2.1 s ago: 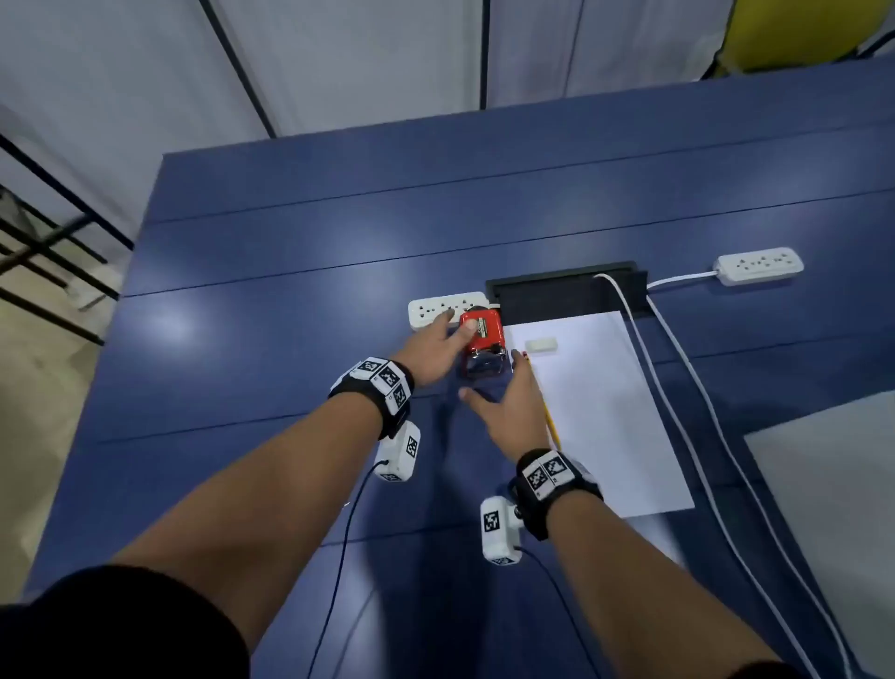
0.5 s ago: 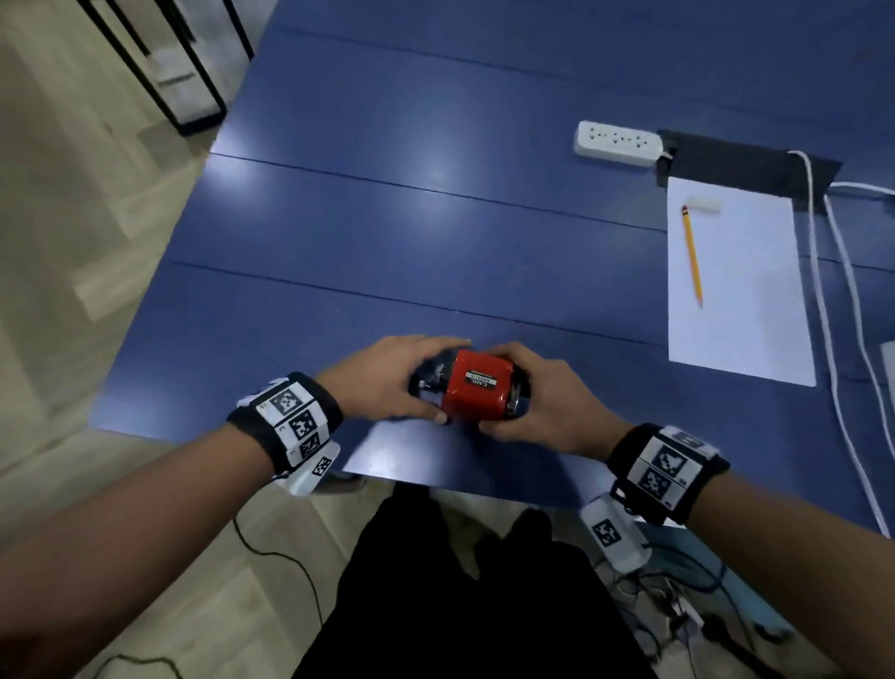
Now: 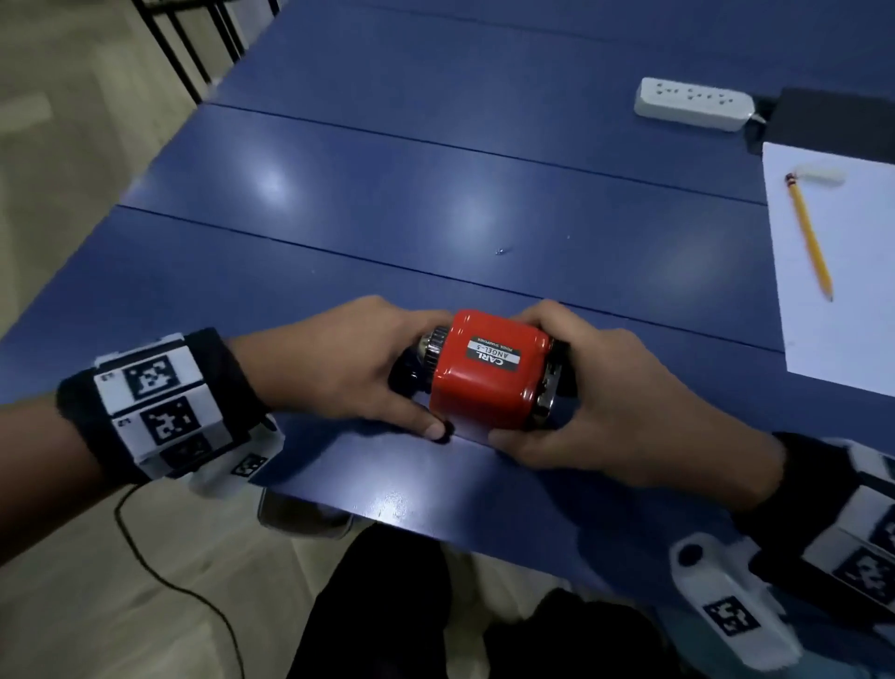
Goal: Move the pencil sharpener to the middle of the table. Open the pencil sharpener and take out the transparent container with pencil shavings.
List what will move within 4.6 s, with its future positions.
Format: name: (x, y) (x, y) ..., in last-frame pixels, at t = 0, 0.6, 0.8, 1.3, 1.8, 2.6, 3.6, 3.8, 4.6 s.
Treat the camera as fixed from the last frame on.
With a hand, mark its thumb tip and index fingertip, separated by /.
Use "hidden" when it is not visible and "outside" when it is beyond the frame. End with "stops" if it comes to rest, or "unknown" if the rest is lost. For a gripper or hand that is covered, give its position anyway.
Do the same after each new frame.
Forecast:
red pencil sharpener: (489, 372) (487, 387) (487, 384) (500, 378) (495, 385) (495, 406) (494, 393) (494, 394) (495, 401)
left hand: (449, 435)/(473, 347) (424, 434)/(387, 350) (433, 476)/(415, 397) (458, 434)/(444, 408) (455, 435)/(440, 415) (480, 474)/(513, 351) (446, 428)/(531, 359) (446, 429)/(533, 359) (449, 438)/(538, 367)
right hand: (496, 450)/(503, 352) (489, 459)/(500, 337) (492, 454)/(501, 337) (507, 444)/(502, 347) (491, 461)/(485, 352) (499, 528)/(569, 405) (476, 443)/(542, 395) (479, 445)/(545, 398) (489, 455)/(554, 405)

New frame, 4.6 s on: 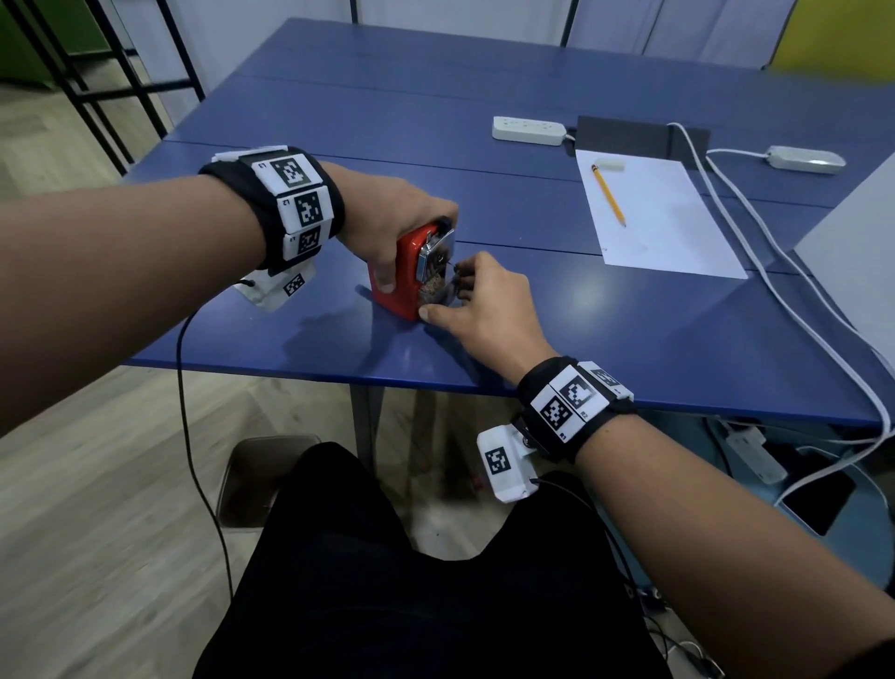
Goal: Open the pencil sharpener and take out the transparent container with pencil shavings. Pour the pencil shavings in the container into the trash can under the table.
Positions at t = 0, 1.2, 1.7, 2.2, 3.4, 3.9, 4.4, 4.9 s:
red pencil sharpener: (415, 269) (411, 270) (416, 270) (435, 249) (444, 243) stops
transparent shavings container: (439, 290) (443, 289) (452, 303) (466, 320) (376, 356) (307, 402) (259, 456) (247, 448)
left hand: (388, 296)/(439, 241) (383, 295)/(434, 239) (385, 295)/(433, 239) (420, 277)/(449, 205) (364, 392)/(366, 326) (294, 448)/(289, 369) (241, 503)/(240, 431) (229, 486)/(228, 421)
right hand: (418, 310)/(457, 279) (421, 307)/(461, 272) (444, 320)/(482, 285) (461, 342)/(496, 299) (384, 396)/(398, 324) (341, 383)/(337, 390) (289, 439)/(288, 451) (263, 440)/(265, 446)

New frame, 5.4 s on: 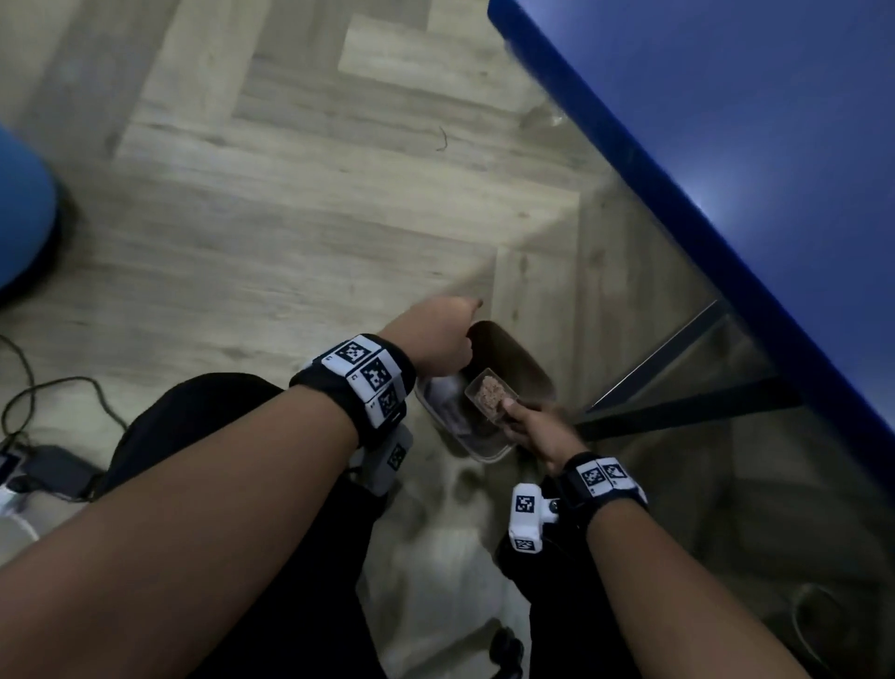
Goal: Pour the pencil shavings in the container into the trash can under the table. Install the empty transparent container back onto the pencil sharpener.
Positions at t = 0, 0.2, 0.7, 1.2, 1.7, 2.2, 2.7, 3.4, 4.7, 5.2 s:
transparent shavings container: (492, 396) (484, 398) (489, 391) (488, 391) (497, 387) (499, 387) (496, 387) (496, 384) (564, 446) outside
left hand: (460, 338)/(472, 300) (450, 331)/(461, 303) (459, 320)/(465, 302) (458, 319)/(467, 304) (460, 321)/(470, 306) (462, 322)/(472, 306) (463, 321)/(474, 305) (464, 323)/(477, 306) (538, 414)/(595, 356) outside/(775, 664)
right hand: (502, 406)/(497, 408) (486, 398)/(494, 412) (489, 402)/(511, 395) (491, 402)/(510, 390) (494, 403)/(513, 390) (497, 404)/(511, 389) (500, 405)/(509, 389) (501, 405)/(511, 386) (590, 439)/(569, 441) outside

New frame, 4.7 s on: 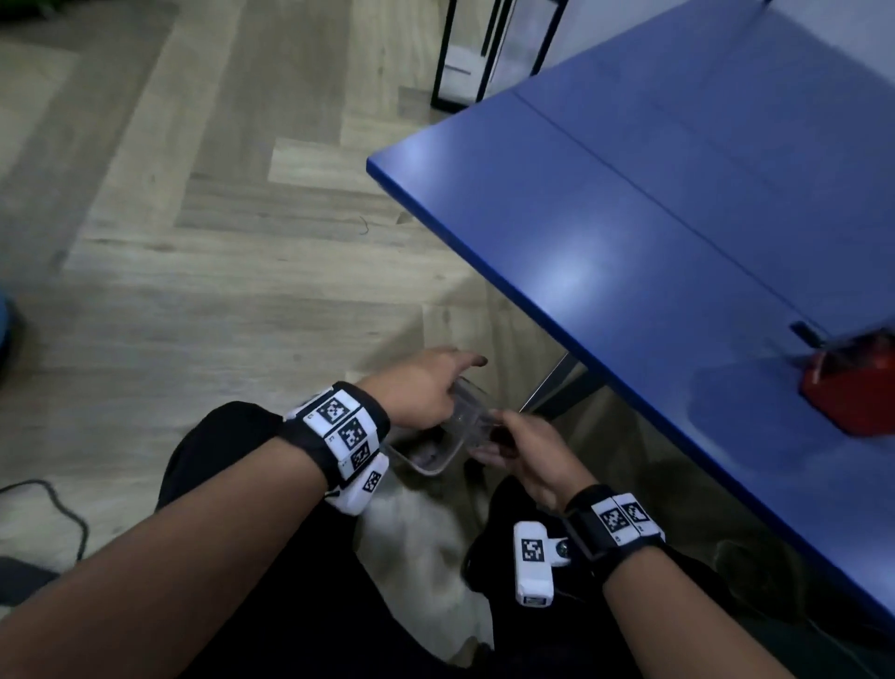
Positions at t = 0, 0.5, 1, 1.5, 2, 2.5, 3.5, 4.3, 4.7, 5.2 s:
red pencil sharpener: (856, 384) (856, 384) (856, 384) (856, 384) (894, 379) outside (892, 446) (873, 423) (883, 410) (892, 414)
transparent shavings container: (474, 424) (566, 518) outside outside outside outside outside outside outside outside
left hand: (446, 398)/(480, 356) (537, 556)/(563, 475) outside outside outside outside outside outside outside outside
right hand: (490, 416)/(477, 420) (605, 518)/(575, 516) outside outside outside outside outside outside outside outside

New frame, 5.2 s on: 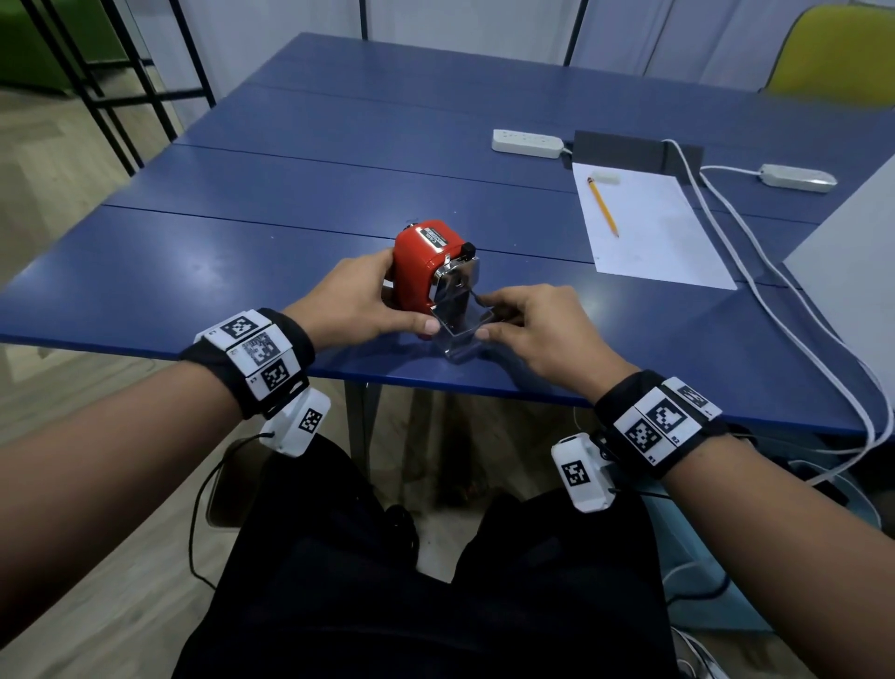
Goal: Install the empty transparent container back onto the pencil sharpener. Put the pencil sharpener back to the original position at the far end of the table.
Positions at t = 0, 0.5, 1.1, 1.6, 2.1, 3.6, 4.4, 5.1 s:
red pencil sharpener: (431, 273) (434, 277) (435, 276) (434, 276) (434, 275) (492, 229) (554, 142) (557, 142)
transparent shavings container: (464, 326) (460, 325) (457, 321) (455, 320) (454, 314) (507, 262) hidden hidden
left hand: (439, 329)/(423, 273) (434, 313)/(424, 276) (435, 312)/(426, 276) (433, 311)/(426, 276) (438, 317)/(425, 276) (477, 287)/(461, 252) (474, 246)/(460, 191) (479, 255)/(463, 215)
right hand: (477, 331)/(481, 295) (445, 341)/(478, 299) (470, 321)/(483, 304) (471, 315)/(481, 305) (453, 310)/(480, 299) (474, 265)/(498, 242) (535, 155)/(557, 150) (537, 154)/(564, 146)

